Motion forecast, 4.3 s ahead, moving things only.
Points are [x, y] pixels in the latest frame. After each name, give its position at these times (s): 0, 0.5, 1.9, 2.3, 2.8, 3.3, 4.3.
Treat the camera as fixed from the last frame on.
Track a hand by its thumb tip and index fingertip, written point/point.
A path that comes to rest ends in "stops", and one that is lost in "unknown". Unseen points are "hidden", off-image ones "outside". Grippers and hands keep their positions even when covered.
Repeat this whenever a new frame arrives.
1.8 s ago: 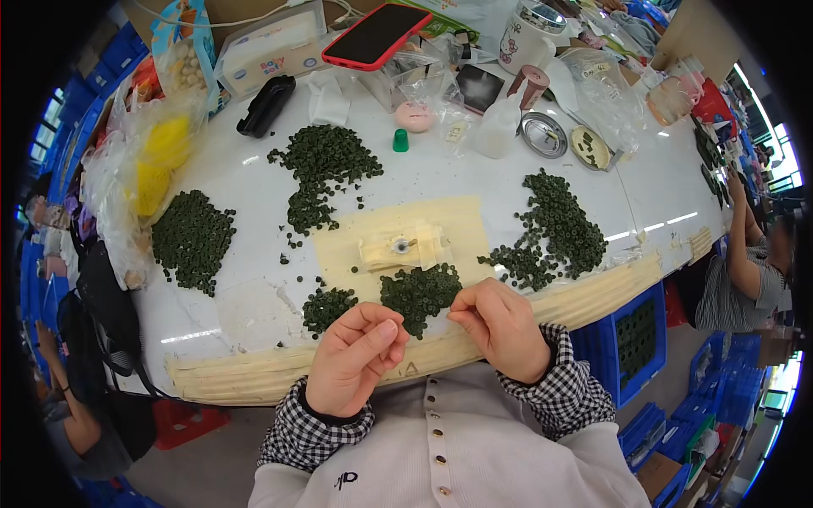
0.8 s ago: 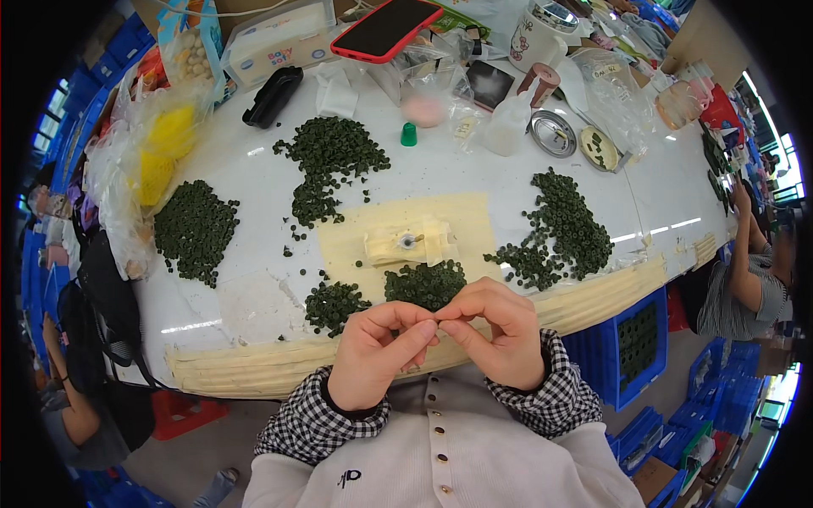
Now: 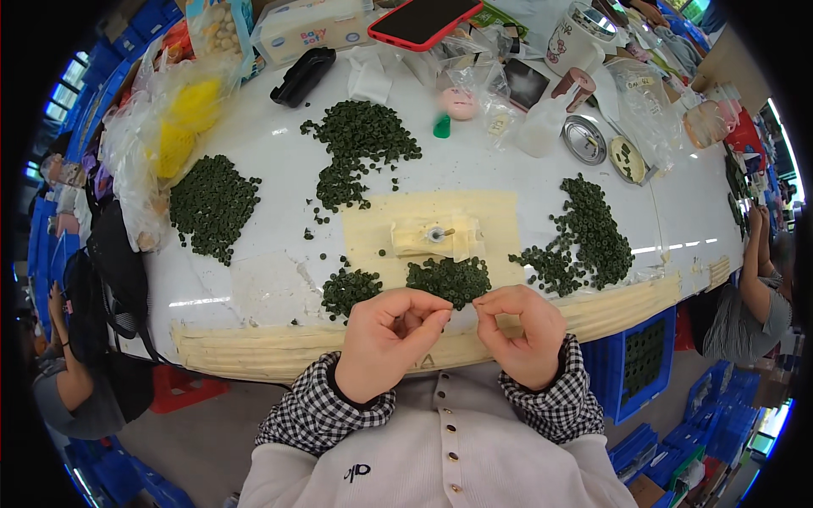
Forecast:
small dark green plastic cap: [452, 310] [442, 307] [443, 317] [438, 312] [439, 316] [448, 343] [446, 327]
left hand: [440, 318]/[443, 314] [428, 313]/[439, 296] [436, 327]/[435, 313] [430, 325]/[431, 309] [431, 329]/[432, 315] [438, 352]/[436, 340] [437, 329]/[442, 324]
right hand: [483, 312]/[485, 300] [473, 318]/[468, 303] [454, 322]/[455, 311] [461, 326]/[453, 311] [457, 332]/[453, 314] [458, 346]/[458, 331] [455, 334]/[459, 320]

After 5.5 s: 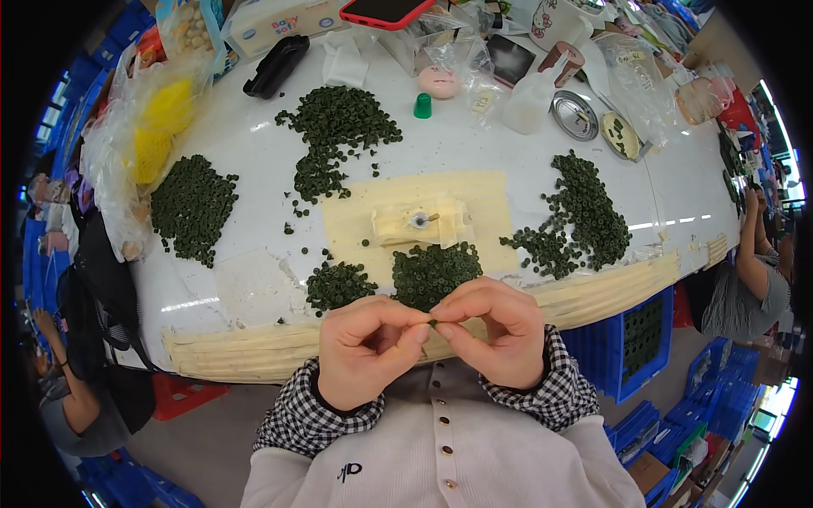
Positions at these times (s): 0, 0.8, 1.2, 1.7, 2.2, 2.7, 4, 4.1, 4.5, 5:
small dark green plastic cap: hidden hidden hidden hidden [418, 315] [436, 324] [437, 328] [442, 334] [436, 329] [432, 323]
left hand: [421, 332]/[425, 321] [314, 300]/[314, 266] [365, 309]/[400, 314] [385, 302]/[413, 301] [396, 313]/[422, 302] [420, 330]/[429, 315] [423, 338]/[428, 321] [426, 343]/[435, 323] [423, 335]/[430, 299] [421, 331]/[412, 276]
right hand: [445, 326]/[442, 315] [448, 309]/[451, 300] [467, 301]/[476, 296] [469, 306]/[475, 302] [453, 318]/[457, 314] [445, 317]/[448, 311] [450, 337]/[446, 320] [452, 338]/[452, 324] [448, 333]/[450, 318] [446, 328]/[447, 317]

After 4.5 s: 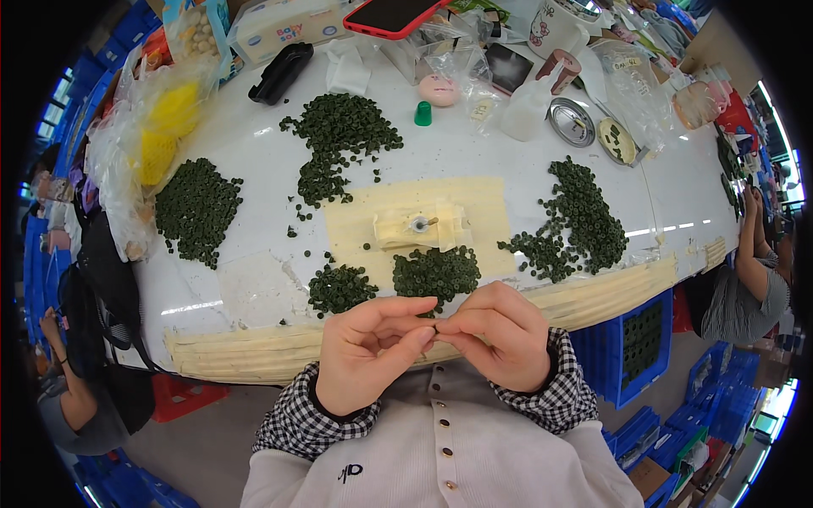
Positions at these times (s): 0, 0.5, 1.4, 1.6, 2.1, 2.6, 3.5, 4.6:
small dark green plastic cap: [436, 330] [431, 325] [436, 335] [436, 338] [435, 337] [372, 298] [285, 327] hidden
left hand: [422, 336]/[429, 302] [420, 332]/[412, 279] [424, 344]/[427, 331] [420, 345]/[427, 332] [421, 346]/[426, 331] [358, 309]/[360, 298] [280, 335]/[270, 320] [310, 242]/[281, 191]
right hand: [447, 335]/[449, 320] [445, 330]/[446, 319] [451, 336]/[448, 322] [449, 338]/[446, 326] [447, 339]/[445, 327] [450, 322]/[450, 303] [457, 320]/[451, 305] [455, 328]/[451, 312]

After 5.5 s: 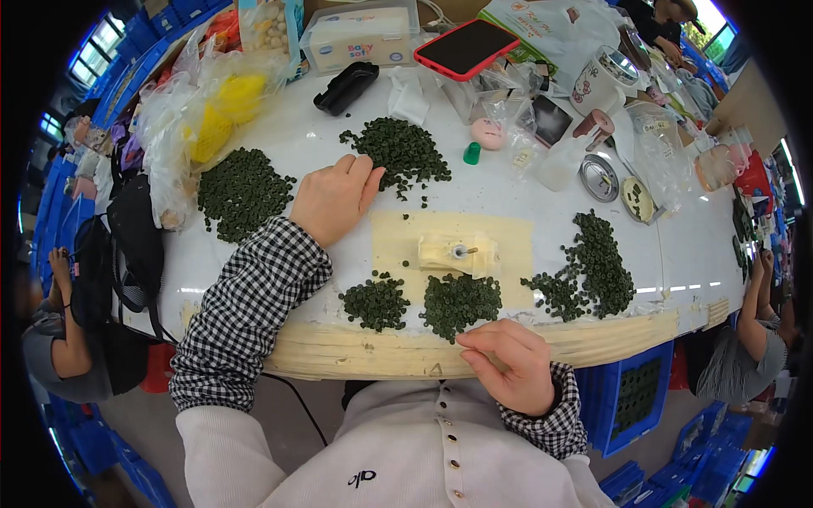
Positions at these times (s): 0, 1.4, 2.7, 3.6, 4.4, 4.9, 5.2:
handful of dark green plastic caps: hidden [309, 287] hidden [399, 341] [391, 327] [385, 319] [391, 322]
small dark green plastic cap: hidden hidden hidden hidden [414, 315] [424, 313] [431, 319]
left hand: [379, 174]/[361, 175] [298, 248]/[315, 252] [406, 339]/[427, 342] [431, 340]/[432, 349] [406, 313]/[424, 309] [411, 314]/[429, 313] [421, 317]/[437, 316]
right hand: [468, 353]/[467, 338] [430, 320]/[424, 299] [435, 343]/[425, 329] [456, 348]/[461, 340] [517, 322]/[524, 317] [507, 321]/[510, 319] [504, 326]/[503, 313]

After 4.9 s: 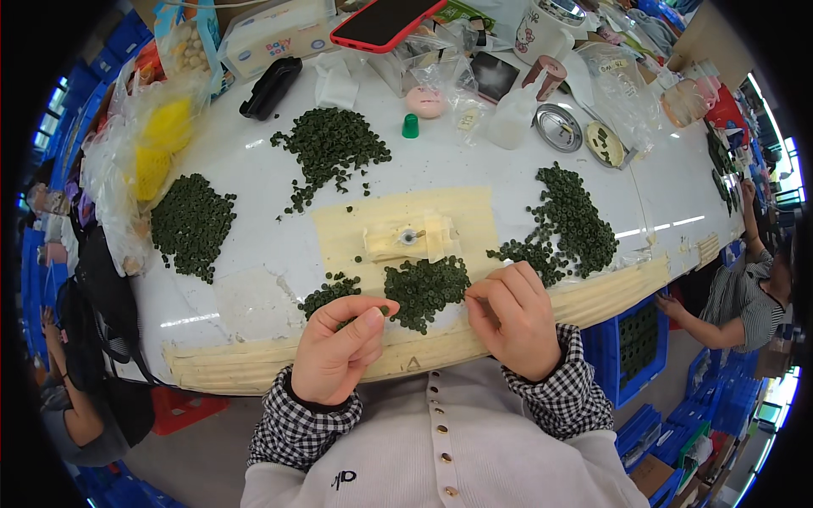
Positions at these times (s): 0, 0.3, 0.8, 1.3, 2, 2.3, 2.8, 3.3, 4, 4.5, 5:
handful of dark green plastic caps: [343, 325] [350, 328] [363, 331] [368, 334] [371, 334] [371, 334] [375, 336] [384, 338] [380, 340] [374, 345] [370, 348]
small dark green plastic cap: [385, 310] [393, 315] [412, 315] [417, 317] [419, 315] [418, 316] [430, 330] [432, 338] [430, 338] [432, 334] [426, 339]
left hand: [371, 314]/[390, 309] [382, 316]/[399, 311] [398, 318]/[416, 318] [402, 322]/[417, 318] [406, 316]/[418, 316] [403, 316]/[415, 322] [416, 326]/[423, 328] [416, 335]/[431, 335] [413, 334]/[424, 333] [420, 338]/[428, 333] [417, 342]/[422, 335]
right hand: [480, 300]/[482, 297] [476, 306]/[472, 293] [449, 324]/[438, 308] [438, 324]/[436, 310] [437, 321]/[436, 312] [437, 328]/[432, 318] [442, 333]/[439, 319] [440, 342]/[437, 329] [440, 345]/[437, 327] [445, 341]/[442, 323] [443, 344]/[435, 329]

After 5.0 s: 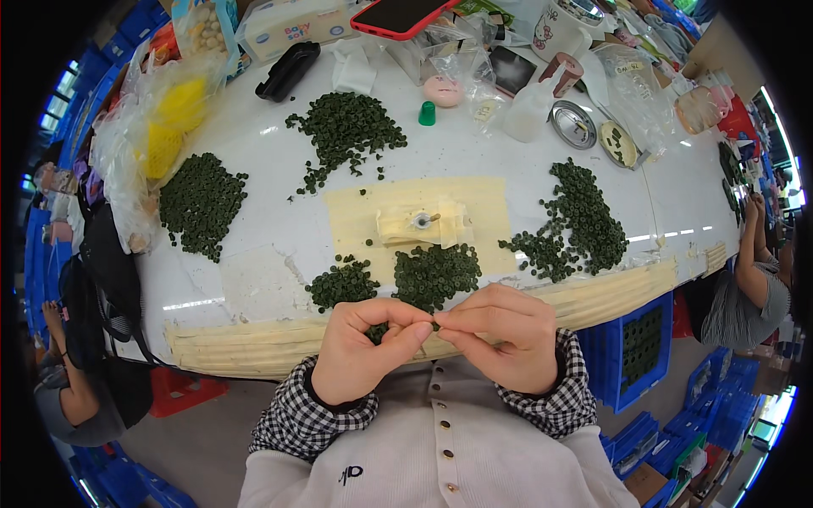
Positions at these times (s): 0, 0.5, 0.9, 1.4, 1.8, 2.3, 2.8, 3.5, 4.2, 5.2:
handful of dark green plastic caps: [376, 333] [376, 338] [338, 326] [286, 309] [360, 319] [397, 331] [402, 339] hidden hidden [393, 334]
small dark green plastic cap: [434, 326] [434, 322] [396, 306] hidden hidden hidden hidden hidden hidden hidden
small dark green plastic cap: hidden hidden hidden hidden hidden hidden hidden [427, 312] [431, 315] [443, 332]
left hand: [425, 329]/[430, 322] [423, 332]/[427, 319] [387, 318]/[389, 307] [283, 277]/[298, 261] [344, 277]/[387, 274] [399, 295]/[431, 281] [410, 303]/[441, 298] [410, 307]/[433, 303] [415, 307]/[437, 319] [428, 334]/[439, 333]
right hand: [451, 332]/[444, 315] [449, 324]/[444, 312] [451, 312]/[449, 299] [448, 311]/[452, 304] [453, 299]/[456, 293] [454, 309]/[462, 303] [459, 311]/[463, 309] [454, 306]/[449, 304] [443, 322]/[446, 313] [451, 334]/[455, 322]

